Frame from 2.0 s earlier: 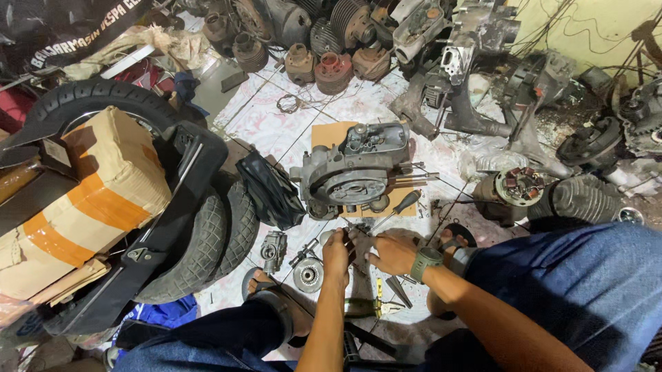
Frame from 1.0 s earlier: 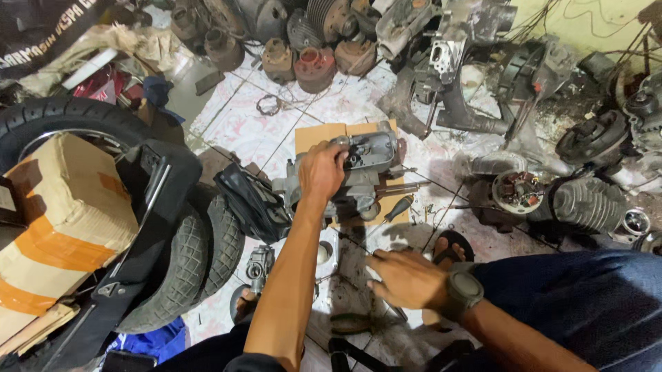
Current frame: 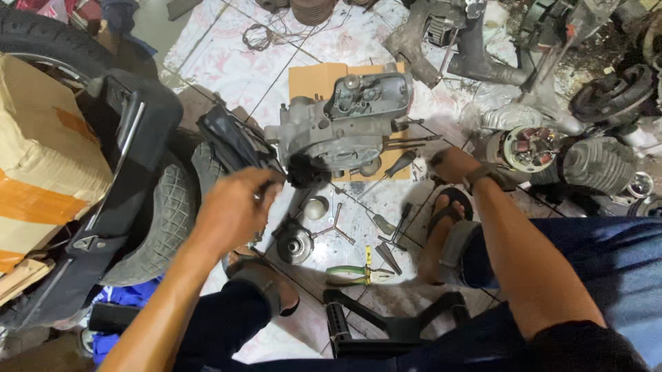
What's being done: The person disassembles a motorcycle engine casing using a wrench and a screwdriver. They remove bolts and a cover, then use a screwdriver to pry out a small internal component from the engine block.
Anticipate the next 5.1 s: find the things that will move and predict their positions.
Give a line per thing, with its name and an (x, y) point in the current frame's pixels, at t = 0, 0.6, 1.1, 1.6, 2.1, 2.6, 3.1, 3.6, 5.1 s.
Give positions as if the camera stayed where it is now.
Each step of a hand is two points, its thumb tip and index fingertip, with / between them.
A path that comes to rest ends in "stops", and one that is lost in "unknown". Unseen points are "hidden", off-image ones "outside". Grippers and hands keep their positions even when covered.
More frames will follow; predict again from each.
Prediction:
short brass carburetor jet: hidden hidden hidden hidden hidden hidden (346, 201) (355, 217) (354, 85)
left hand: (278, 189)/(279, 185) (304, 189)/(307, 182) (308, 188)/(311, 182) (324, 199)/(318, 198) (325, 205)/(319, 203) (343, 209)/(339, 202) (338, 216)/(338, 199) (338, 222)/(341, 220) (322, 180)/(308, 136)
right hand: (436, 168)/(441, 175) (421, 173)/(419, 162) (417, 164)/(417, 163) (418, 163)/(415, 166) (412, 165)/(417, 161) (402, 184)/(397, 186) (352, 206)/(356, 187) (355, 228)/(353, 215) (356, 89)/(353, 81)

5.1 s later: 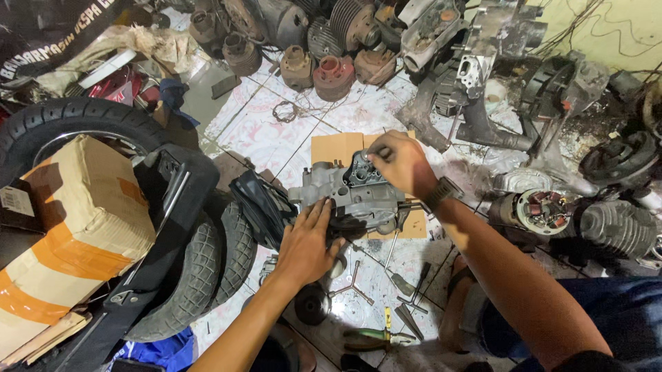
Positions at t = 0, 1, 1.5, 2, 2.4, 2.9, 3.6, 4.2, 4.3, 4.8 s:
long brass carburetor jet tube: hidden hidden hidden hidden hidden hidden (368, 286) (394, 298) (396, 300) (398, 310)
left hand: (342, 243)/(329, 202) (340, 247)/(328, 206) (340, 243)/(337, 199) (337, 238)/(340, 205) (335, 236)/(339, 201) (348, 240)/(333, 200) (380, 295)/(374, 277) (376, 301)/(378, 282) (386, 303)/(383, 290) (372, 307)/(383, 300)
right hand: (372, 160)/(369, 153) (365, 165)/(365, 163) (502, 165)/(496, 162) (448, 232)/(451, 235) (448, 230)/(450, 237) (427, 255)/(426, 246) (385, 292)/(390, 284) (408, 309)/(410, 304) (409, 312)/(407, 306) (398, 316)/(400, 309)

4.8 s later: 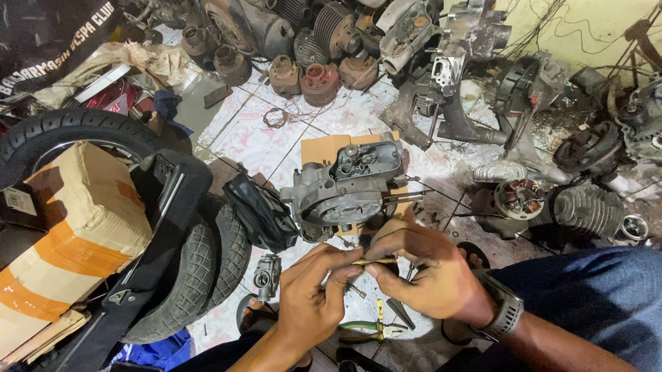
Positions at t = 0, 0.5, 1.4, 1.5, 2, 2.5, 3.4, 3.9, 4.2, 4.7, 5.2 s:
long brass carburetor jet tube: (370, 262) (379, 265) (372, 273) (373, 274) (375, 271) (375, 275) (380, 278) stops
left hand: (348, 262)/(358, 257) (354, 267)/(364, 265) (366, 267)/(374, 253) (366, 268)/(374, 253) (363, 268)/(368, 254) (358, 277)/(358, 268) (363, 281)/(363, 273) (357, 278)/(364, 278) (356, 278)/(363, 277) (358, 280)/(362, 275) (364, 283)/(362, 275)
right hand: (369, 265)/(371, 260) (389, 240)/(377, 260) (375, 276)/(374, 270) (374, 278)/(372, 272) (382, 283)/(381, 273) (387, 278)/(386, 273) (388, 279)/(392, 273) stops

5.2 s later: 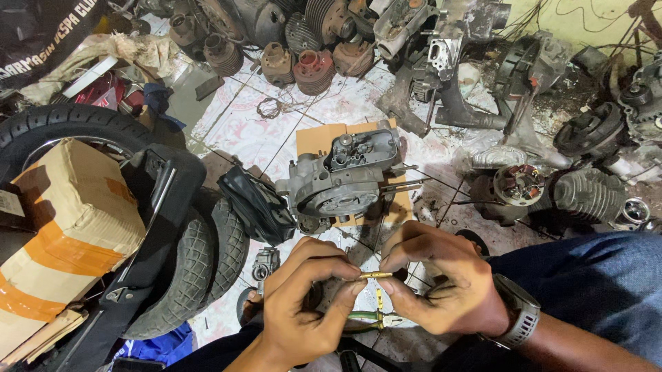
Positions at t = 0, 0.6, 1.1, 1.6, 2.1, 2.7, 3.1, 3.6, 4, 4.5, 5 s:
black and orange screwdriver: (384, 212) (384, 212) (384, 212) (384, 212) (384, 212) (384, 212) (384, 212) (384, 212) (384, 212) (363, 209) (361, 233)
long brass carburetor jet tube: (375, 275) (375, 291) (374, 287) (370, 272) (361, 259) (363, 267) (362, 257) (313, 236) (271, 227) (267, 230) (282, 227)
left hand: (356, 280)/(355, 271) (371, 285)/(372, 274) (369, 282)/(373, 272) (361, 263)/(364, 258) (355, 264)/(351, 253) (364, 269)/(362, 255) (357, 255)/(354, 249) (305, 223)/(306, 212) (263, 205)/(273, 198) (260, 208)/(272, 202) (273, 209)/(285, 200)
right hand: (383, 280)/(387, 271) (377, 301)/(377, 285) (378, 301)/(376, 284) (382, 266)/(372, 269) (375, 258)/(372, 250) (371, 265)/(365, 252) (359, 267)/(361, 263) (373, 239)/(373, 237) (391, 239)/(392, 244) (377, 236)/(389, 234) (378, 276)/(388, 265)

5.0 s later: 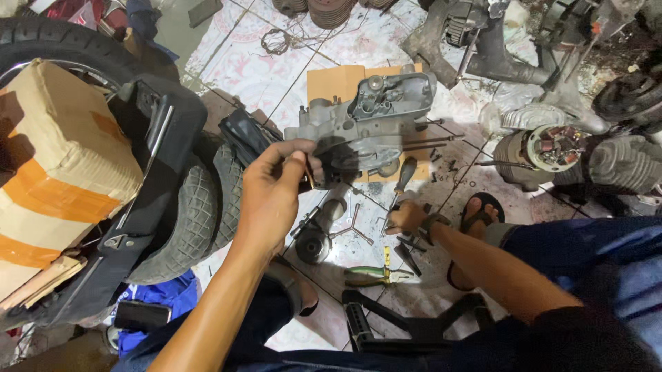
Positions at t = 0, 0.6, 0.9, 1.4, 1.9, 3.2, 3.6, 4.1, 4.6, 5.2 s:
black and orange screwdriver: (399, 189) (407, 197) (453, 200) (520, 180) (574, 89) (397, 32) (393, 35) (390, 35) (393, 32) (394, 30)
left hand: (299, 155)/(314, 146) (372, 226)/(370, 224) (381, 227)/(372, 232) (390, 215)/(382, 227) (391, 198)/(386, 223) (346, 140)/(339, 123) (347, 140)/(339, 122) (347, 139)/(339, 122) (347, 139)/(339, 122) (353, 99)/(359, 88)
right hand: (386, 232)/(396, 222) (389, 220)/(389, 215) (390, 201)/(388, 196) (413, 186)/(413, 168) (439, 137)/(433, 140) (381, 76)/(386, 70) (376, 77)/(380, 71) (375, 76)/(378, 63) (382, 71)/(385, 60) (380, 69)/(382, 59)

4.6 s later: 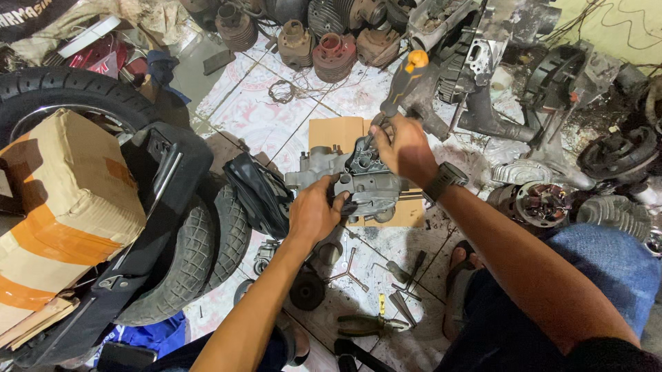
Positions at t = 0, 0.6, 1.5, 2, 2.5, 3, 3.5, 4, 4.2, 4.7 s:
left hand: (344, 195)/(337, 179) (351, 158)/(357, 148) (352, 163)/(366, 152) (359, 162)/(366, 152) (362, 155)/(365, 151) (356, 158)/(366, 151) stops

